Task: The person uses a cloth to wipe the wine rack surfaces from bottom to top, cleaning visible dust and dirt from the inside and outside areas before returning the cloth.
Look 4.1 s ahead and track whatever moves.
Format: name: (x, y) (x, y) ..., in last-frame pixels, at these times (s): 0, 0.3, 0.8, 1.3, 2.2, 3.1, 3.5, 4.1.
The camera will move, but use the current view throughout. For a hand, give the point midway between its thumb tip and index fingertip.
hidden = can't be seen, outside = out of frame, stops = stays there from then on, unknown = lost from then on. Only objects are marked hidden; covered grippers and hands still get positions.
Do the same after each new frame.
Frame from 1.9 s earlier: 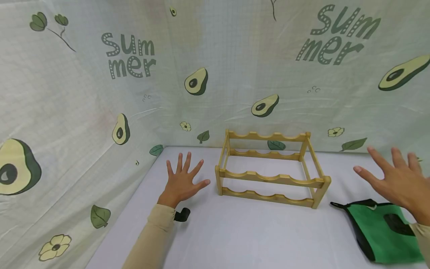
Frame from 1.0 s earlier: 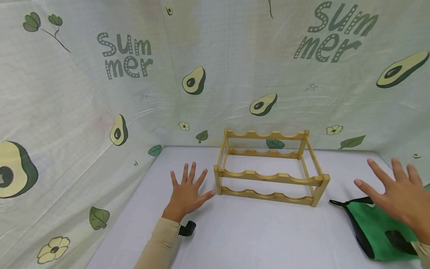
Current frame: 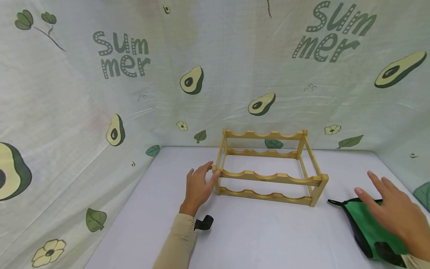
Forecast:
green cloth with black trim: (374, 229) (374, 229) (374, 229) (373, 226) (362, 221) (347, 217) (328, 223) (300, 219)
left hand: (216, 168) (215, 164) (217, 162) (222, 166) (226, 164) (226, 163) stops
right hand: (373, 183) (383, 194) unknown

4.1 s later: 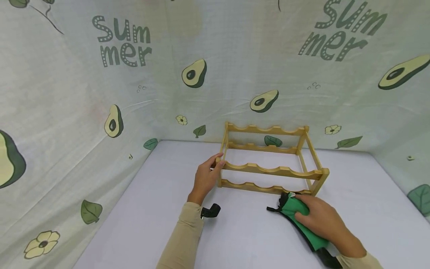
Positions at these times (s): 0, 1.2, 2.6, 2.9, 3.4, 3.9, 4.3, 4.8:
green cloth with black trim: (300, 217) (270, 203) (233, 204) (223, 197) (234, 192) (252, 194) (269, 193) (290, 195)
right hand: (300, 207) (271, 208) (241, 203) (229, 199) (239, 193) (260, 195) (278, 196) (301, 197)

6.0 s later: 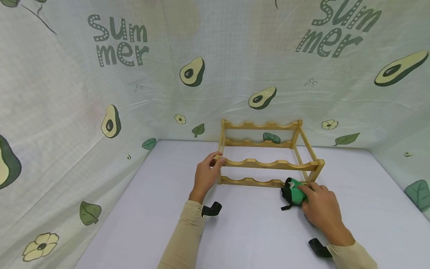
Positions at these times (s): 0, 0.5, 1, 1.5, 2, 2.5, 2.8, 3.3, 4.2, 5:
green cloth with black trim: (295, 192) (281, 195) (258, 194) (236, 196) (225, 192) (231, 192) (233, 195) (242, 189) (287, 191) (304, 188)
right hand: (308, 196) (290, 198) (268, 193) (245, 196) (232, 191) (237, 193) (241, 199) (251, 192) (301, 194) (323, 189)

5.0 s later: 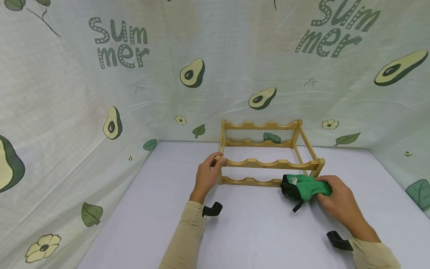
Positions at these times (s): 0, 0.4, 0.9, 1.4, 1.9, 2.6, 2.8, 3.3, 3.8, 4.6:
green cloth with black trim: (304, 188) (313, 180) (317, 172) (305, 188) (302, 192) (312, 179) (314, 175) (309, 176) (294, 174) (278, 174)
right hand: (323, 189) (331, 179) (333, 175) (320, 189) (316, 195) (328, 177) (333, 172) (323, 171) (307, 170) (286, 169)

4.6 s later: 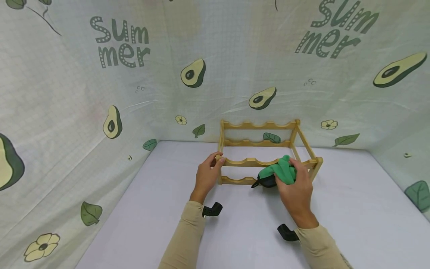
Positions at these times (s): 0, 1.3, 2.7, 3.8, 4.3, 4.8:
green cloth with black trim: (278, 173) (249, 171) (228, 170) (251, 172) (271, 172) (288, 172)
right hand: (286, 168) (253, 167) (229, 166) (257, 168) (277, 168) (296, 167)

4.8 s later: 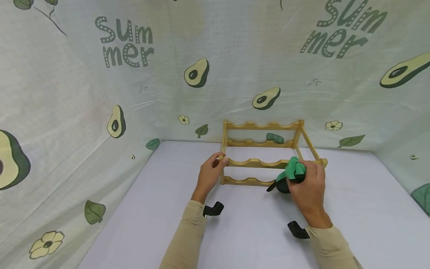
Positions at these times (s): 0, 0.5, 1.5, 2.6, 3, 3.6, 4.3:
green cloth with black trim: (292, 173) (313, 172) (289, 176) (251, 170) (233, 168) (240, 168) (288, 160)
right hand: (300, 169) (324, 167) (300, 171) (255, 166) (237, 164) (246, 160) (299, 147)

